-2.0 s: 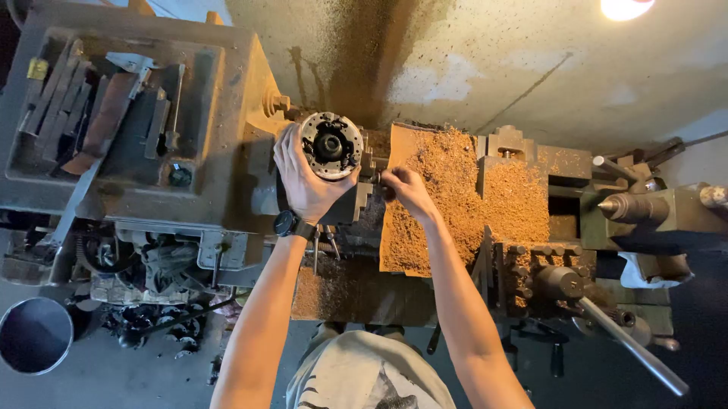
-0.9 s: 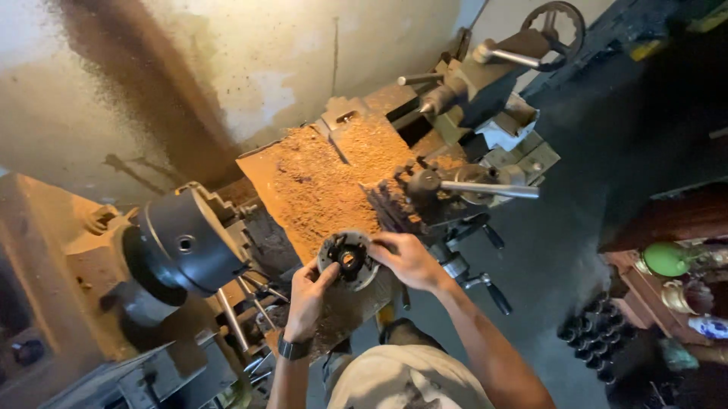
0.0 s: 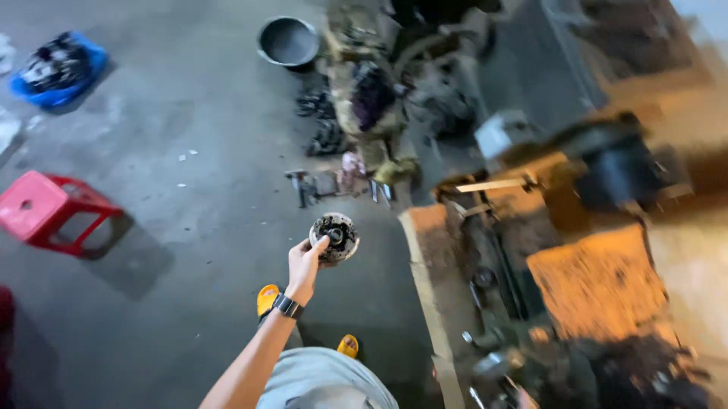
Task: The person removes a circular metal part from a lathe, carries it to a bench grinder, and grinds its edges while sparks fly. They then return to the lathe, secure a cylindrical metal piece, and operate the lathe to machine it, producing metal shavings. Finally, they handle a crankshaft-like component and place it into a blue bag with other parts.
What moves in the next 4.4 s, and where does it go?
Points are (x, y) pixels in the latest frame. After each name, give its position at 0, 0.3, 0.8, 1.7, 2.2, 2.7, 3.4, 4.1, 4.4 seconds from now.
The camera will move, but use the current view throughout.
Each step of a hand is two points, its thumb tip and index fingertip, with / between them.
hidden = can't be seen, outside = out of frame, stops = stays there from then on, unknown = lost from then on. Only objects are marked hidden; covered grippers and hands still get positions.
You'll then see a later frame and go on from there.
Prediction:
round metal clutch shoe assembly: (334, 237) (197, 213) (40, 55) outside outside outside outside outside outside
steel clutch drum with shaft: hidden (324, 212) (131, 44) outside outside outside outside outside outside
left hand: (324, 238)/(328, 237) (185, 221)/(194, 216) (24, 61)/(36, 60) outside outside outside outside outside outside
right hand: (497, 367)/(488, 365) (348, 217)/(333, 214) (154, 46)/(137, 51) outside outside outside outside outside outside

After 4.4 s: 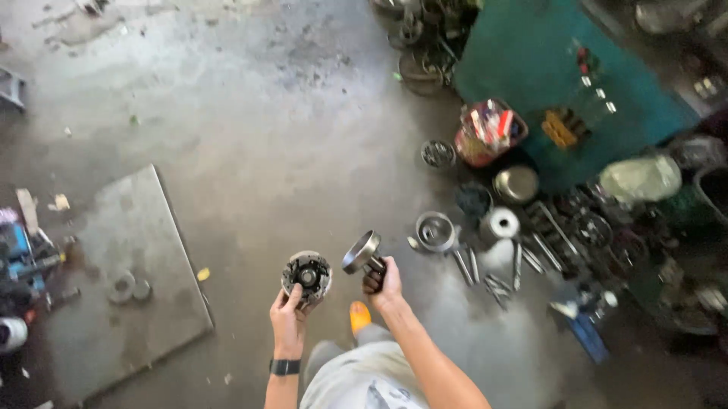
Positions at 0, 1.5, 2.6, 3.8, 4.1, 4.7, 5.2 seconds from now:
round metal clutch shoe assembly: (307, 276) outside (358, 7) (396, 7) stops
steel clutch drum with shaft: (362, 252) outside (376, 6) stops
left hand: (294, 288)/(298, 277) outside (354, 6)/(355, 7) (392, 6)/(394, 8) stops
right hand: (381, 257)/(383, 271) outside outside (402, 2)/(403, 6) stops

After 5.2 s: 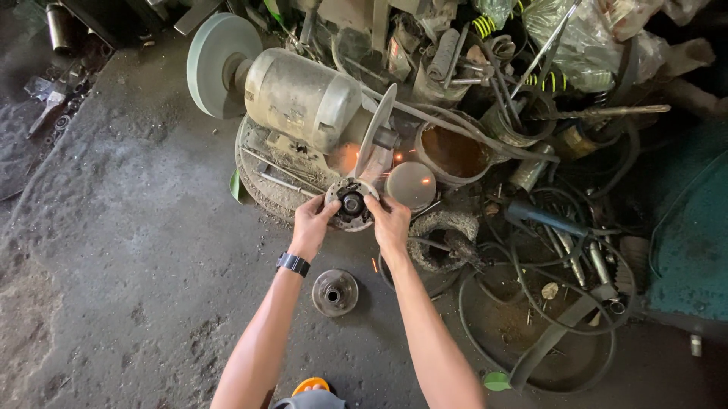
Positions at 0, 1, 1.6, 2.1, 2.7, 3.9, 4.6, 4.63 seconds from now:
round metal clutch shoe assembly: (351, 204) (360, 207) (355, 204) (352, 202) (356, 231) (359, 201) stops
right hand: (368, 197)/(370, 191) (376, 200)/(369, 193) (370, 195)/(368, 188) (369, 192)/(366, 186) (362, 223)/(359, 213) (371, 193)/(370, 189) (368, 195)/(368, 184) (369, 195)/(368, 182)

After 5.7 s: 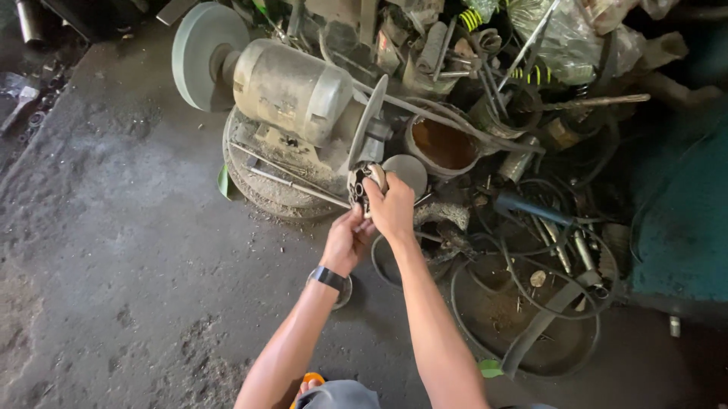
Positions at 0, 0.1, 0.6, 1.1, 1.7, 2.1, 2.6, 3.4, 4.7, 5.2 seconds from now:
round metal clutch shoe assembly: (366, 189) (366, 191) (385, 195) (369, 185) (383, 200) (372, 185) (400, 204) (425, 178) hidden hidden
steel clutch drum with shaft: (334, 290) (334, 290) (334, 290) (334, 290) (334, 290) (334, 290) (334, 290) (322, 278) hidden hidden
left hand: (354, 205)/(365, 209) (358, 209)/(371, 214) (370, 205)/(378, 196) (364, 203)/(373, 207) (366, 203)/(373, 193) (358, 191)/(369, 188) (354, 205)/(360, 221) (323, 302)/(319, 300) unknown
right hand: (368, 180)/(379, 187) (368, 181)/(376, 184) (399, 185)/(394, 180) (370, 179)/(381, 183) (394, 182)/(390, 178) (378, 178)/(387, 178) (442, 178)/(393, 170) (458, 176)/(431, 151) unknown

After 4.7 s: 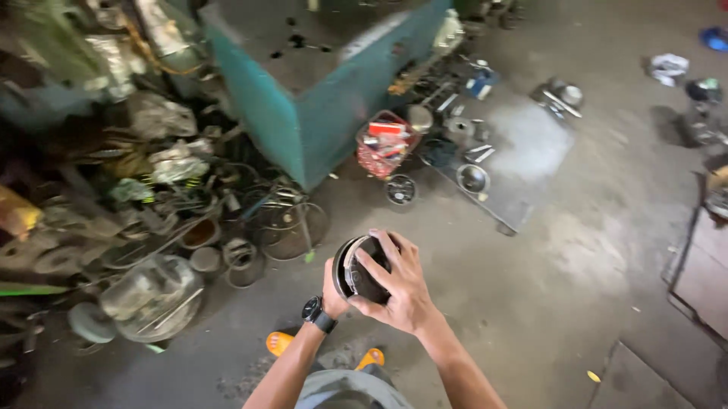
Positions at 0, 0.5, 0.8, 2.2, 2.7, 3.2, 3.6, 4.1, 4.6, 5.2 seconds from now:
round metal clutch shoe assembly: (367, 267) (455, 286) (423, 276) (560, 348) (643, 360) outside (719, 245) outside (713, 101) outside
steel clutch drum with shaft: (354, 270) (431, 280) (412, 274) (561, 344) (653, 357) outside outside outside outside outside
left hand: (370, 275)/(369, 255) (431, 301)/(424, 261) (414, 279)/(413, 259) (548, 358)/(558, 339) (616, 370)/(623, 355) (692, 306)/(703, 289) (725, 259)/outside outside (718, 112)/(716, 101) outside
right hand: (351, 298)/(357, 253) (428, 314)/(448, 270) (412, 302)/(424, 261) (545, 361)/(588, 328) (652, 372)/(690, 342) outside outside outside outside outside

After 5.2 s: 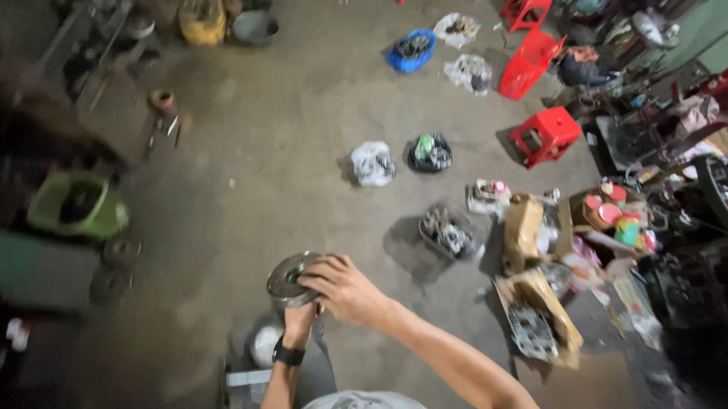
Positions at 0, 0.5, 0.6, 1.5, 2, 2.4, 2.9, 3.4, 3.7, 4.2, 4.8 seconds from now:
round metal clutch shoe assembly: (296, 276) (292, 86) (296, 66) outside (392, 20) (404, 53) (418, 70) hidden hidden hidden hidden
steel clutch drum with shaft: (295, 285) (287, 78) (292, 57) outside outside (406, 23) (420, 50) (421, 36) (421, 36) hidden hidden
left hand: (322, 290)/(321, 290) (302, 115)/(303, 120) (305, 94)/(306, 97) outside (384, 25)/(382, 28) (400, 52)/(398, 55) (399, 44)/(401, 43) (401, 35)/(402, 35) outside outside outside
right hand: (321, 303)/(303, 280) (296, 87)/(294, 69) (300, 64)/(299, 47) outside (389, 14)/(395, 16) (405, 50)/(410, 54) (424, 70)/(424, 72) (418, 66)/(419, 68) outside outside outside

